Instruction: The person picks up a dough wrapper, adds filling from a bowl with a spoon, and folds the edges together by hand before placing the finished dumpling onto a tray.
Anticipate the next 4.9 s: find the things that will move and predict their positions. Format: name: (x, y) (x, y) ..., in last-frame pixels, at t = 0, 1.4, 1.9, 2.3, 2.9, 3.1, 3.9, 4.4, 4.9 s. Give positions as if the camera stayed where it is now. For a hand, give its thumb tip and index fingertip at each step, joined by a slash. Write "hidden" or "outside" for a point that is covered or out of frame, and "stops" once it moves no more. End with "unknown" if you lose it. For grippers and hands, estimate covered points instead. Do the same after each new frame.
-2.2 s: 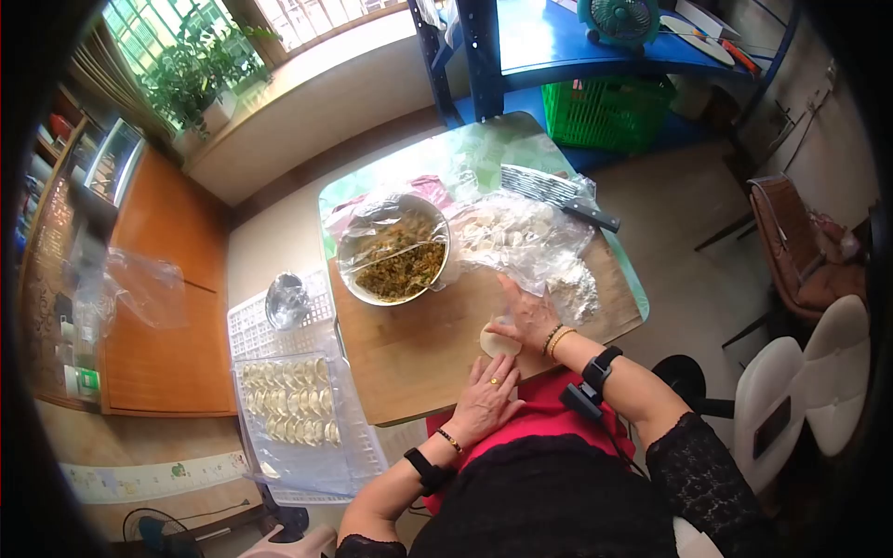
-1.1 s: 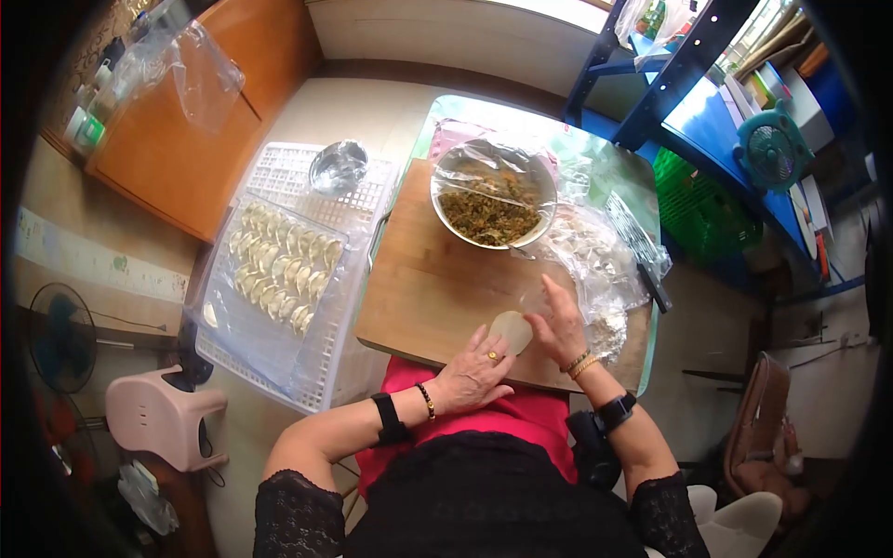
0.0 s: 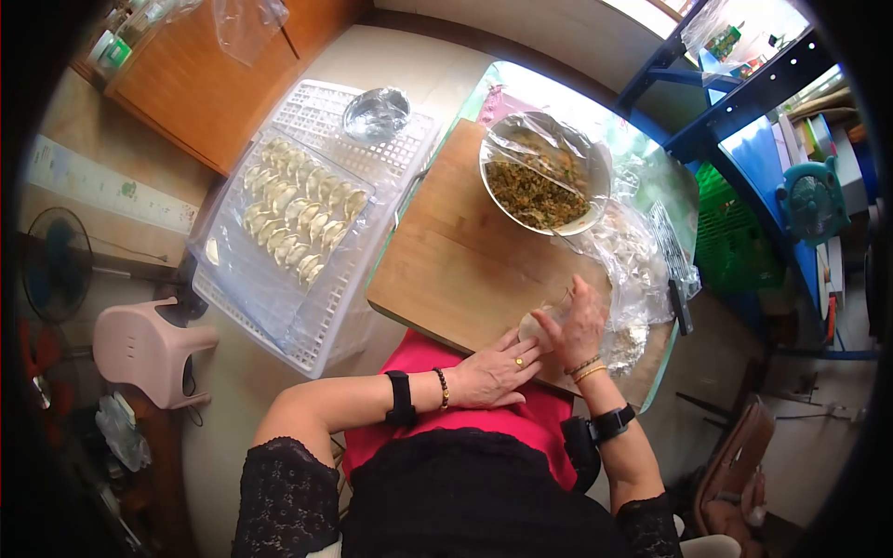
round dough wrapper: (540, 331) (522, 326) (520, 322) (552, 326) (546, 330) (534, 327) (543, 329) stops
small clear plastic cup: (557, 308) (551, 273) (541, 292) (571, 324) (585, 296) (539, 323) (532, 297) (575, 324) (578, 301)
left hand: (524, 400)/(536, 365) (509, 394)/(519, 352) (506, 390)/(516, 347) (532, 395)/(547, 353) (527, 388)/(542, 349) (520, 399)/(539, 362) (499, 383)/(519, 343) (530, 385)/(547, 348) (520, 393)/(538, 357)
right hand: (539, 312)/(576, 276) (539, 287)/(572, 251) (523, 297)/(561, 258) (559, 329)/(591, 291) (565, 304)/(596, 273) (525, 340)/(549, 300) (512, 305)/(547, 267) (560, 331)/(593, 297) (556, 310)/(591, 282)

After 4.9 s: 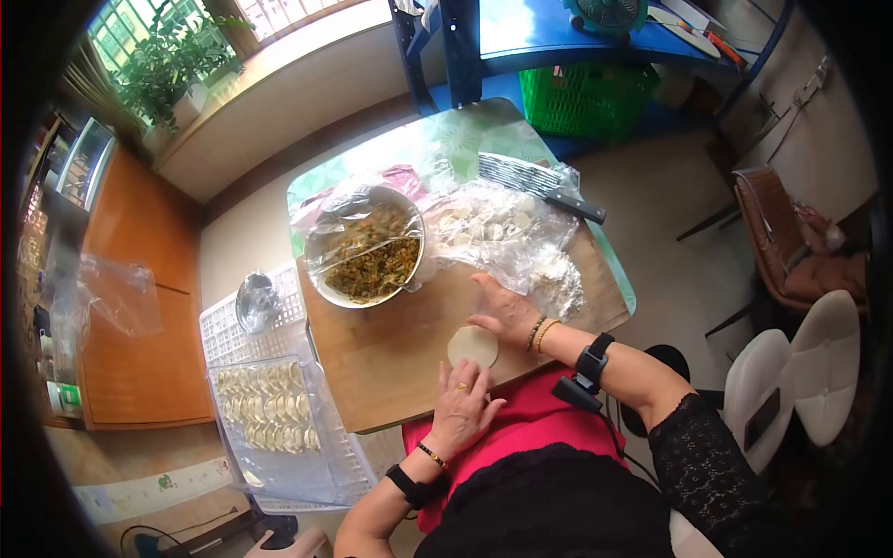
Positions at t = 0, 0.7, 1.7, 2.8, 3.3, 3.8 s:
round dough wrapper: (473, 349) (456, 358) hidden (463, 351) (457, 356) (440, 362)
small clear plastic cup: (479, 300) (458, 306) (428, 347) (474, 300) (451, 293) (443, 322)
left hand: (501, 404)/(486, 369) (487, 409)/(468, 374) (476, 420)/(456, 384) (497, 398)/(474, 365) (500, 409)/(478, 378) (490, 414)/(463, 389)
right hand: (469, 323)/(475, 277) (451, 327)/(449, 278) (425, 363)/(417, 315) (469, 323)/(471, 272) (446, 317)/(447, 265) (436, 344)/(434, 292)

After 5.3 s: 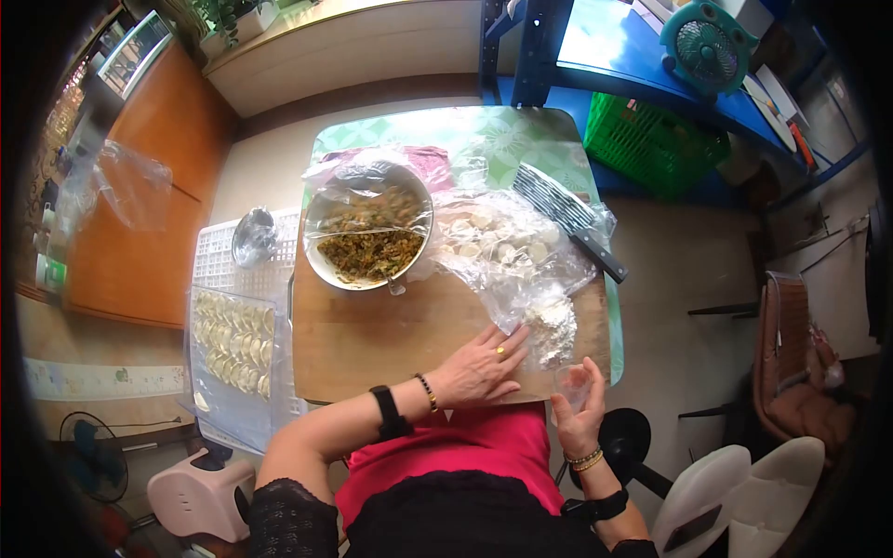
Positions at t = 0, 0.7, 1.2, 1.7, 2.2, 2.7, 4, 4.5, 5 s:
round dough wrapper: hidden (484, 366) (461, 360) (436, 353) (430, 354) (421, 355) (430, 354) (428, 354) (422, 357)
small clear plastic cup: (571, 386) (548, 378) (544, 389) (473, 363) (442, 315) (432, 312) (450, 309) (446, 292) (434, 309)
left hand: (518, 385)/(525, 346) (495, 405)/(493, 358) (497, 353)/(484, 308) (452, 417)/(448, 374) (447, 423)/(439, 383) (441, 425)/(432, 386) (451, 427)/(445, 388) (452, 428)/(442, 387) (447, 427)/(435, 387)
right hand: (548, 396)/(585, 358) (524, 394)/(557, 349) (518, 405)/(554, 361) (468, 380)/(483, 330) (430, 331)/(450, 280) (426, 330)/(440, 282) (445, 329)/(460, 283) (435, 309)/(455, 263) (426, 326)/(445, 277)

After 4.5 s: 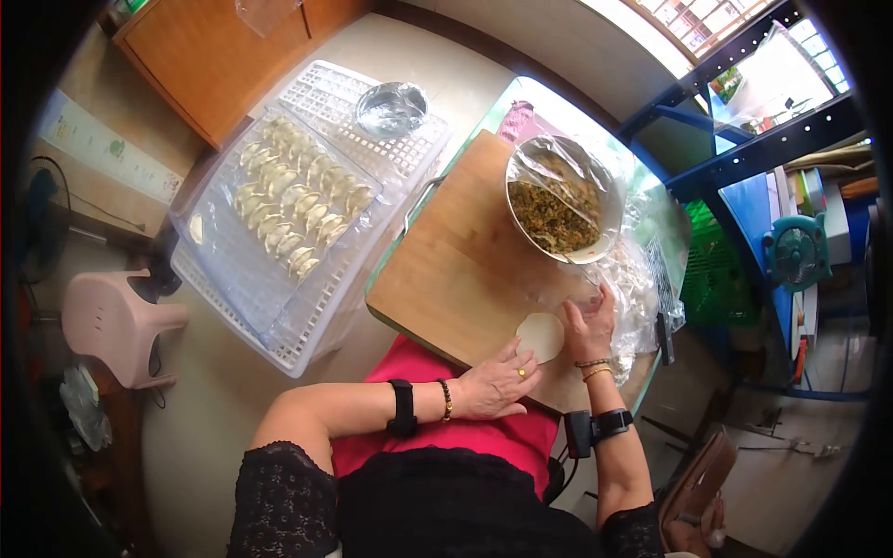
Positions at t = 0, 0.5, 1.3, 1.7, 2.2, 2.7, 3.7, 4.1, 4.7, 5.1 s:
small clear plastic cup: (582, 297) (563, 304) (575, 314) (567, 326) (553, 329) (533, 333) (574, 312) (563, 304) (554, 342) (562, 338)
left hand: (520, 413)/(534, 373) (519, 410)/(531, 371) (518, 398)/(526, 356) (522, 419)/(536, 382) (517, 420)/(532, 380) (509, 415)/(522, 374) (527, 414)/(534, 375) (526, 408)/(536, 368) (518, 421)/(535, 383) (528, 417)/(542, 379)
right hand: (564, 304)/(604, 280) (546, 312)/(590, 285) (563, 325)/(598, 299) (551, 331)/(589, 303) (535, 330)/(573, 303) (514, 341)/(550, 304) (560, 326)/(594, 294) (549, 310)/(588, 281) (543, 348)/(582, 318) (551, 346)/(585, 314)

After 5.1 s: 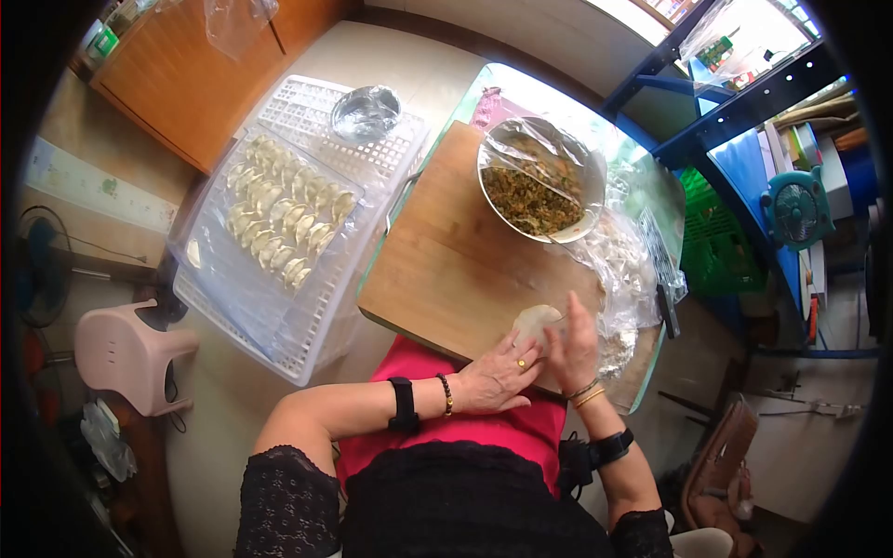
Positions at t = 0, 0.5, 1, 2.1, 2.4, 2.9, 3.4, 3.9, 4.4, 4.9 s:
round dough wrapper: (537, 329) (528, 329) (522, 326) (507, 318) (539, 334) (530, 332) (517, 328) (516, 313) (537, 326) (533, 324)
small clear plastic cup: (555, 321) (557, 308) (559, 291) (561, 280) (546, 331) (564, 307) (556, 292) (573, 292) (570, 301) (554, 303)
left hand: (529, 404)/(538, 364) (527, 401)/(535, 361) (520, 400)/(529, 360) (508, 382)/(512, 336) (520, 404)/(531, 370) (521, 394)/(532, 360) (515, 390)/(523, 351) (513, 371)/(519, 326) (519, 396)/(529, 359) (517, 397)/(526, 360)
right hand: (545, 329)/(576, 293) (544, 322)/(576, 283) (548, 308)/(579, 270) (551, 297)/(584, 263) (534, 344)/(563, 304) (553, 322)/(589, 284) (545, 304)/(577, 268) (561, 303)/(593, 270) (553, 308)/(593, 279) (536, 311)/(574, 279)

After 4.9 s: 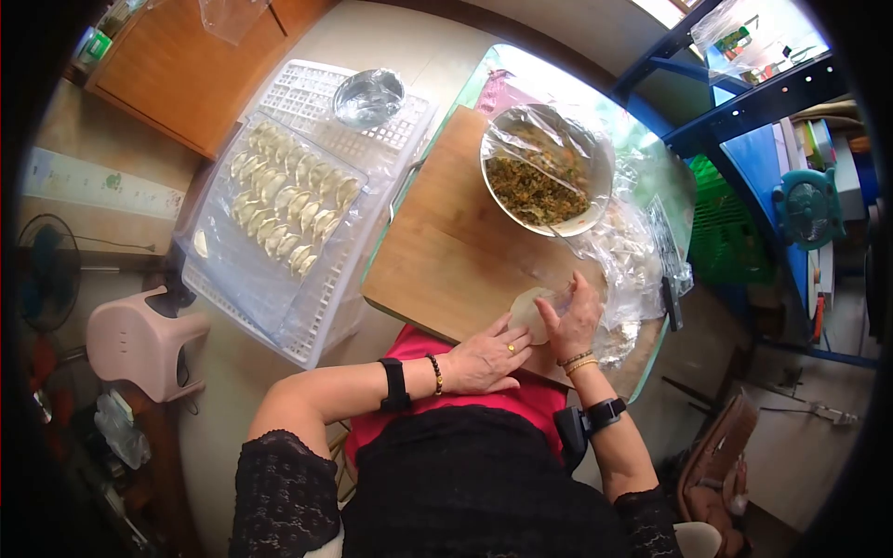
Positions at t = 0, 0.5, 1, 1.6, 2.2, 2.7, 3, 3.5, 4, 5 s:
round dough wrapper: (534, 315) (527, 309) (519, 308) (536, 313) (526, 309) (518, 312) (514, 311) (535, 322) (525, 322) (513, 308)
small clear plastic cup: (557, 294) (530, 306) (524, 301) (550, 323) (535, 312) (535, 305) (549, 275) (544, 323) (537, 317) (566, 303)
left hand: (516, 386)/(526, 351) (511, 385)/(520, 345) (508, 380)/(514, 337) (517, 384)/(533, 349) (517, 388)/(528, 351) (513, 387)/(520, 345) (509, 381)/(515, 338) (518, 396)/(532, 357) (518, 391)/(526, 353) (516, 367)/(521, 327)
right hand: (538, 301)/(578, 270) (515, 315)/(545, 277) (514, 309)/(540, 270) (545, 330)/(573, 294) (523, 324)/(551, 287) (525, 318)/(553, 279) (534, 283)/(572, 252) (536, 331)/(567, 299) (527, 327)/(555, 289) (550, 316)/(586, 284)

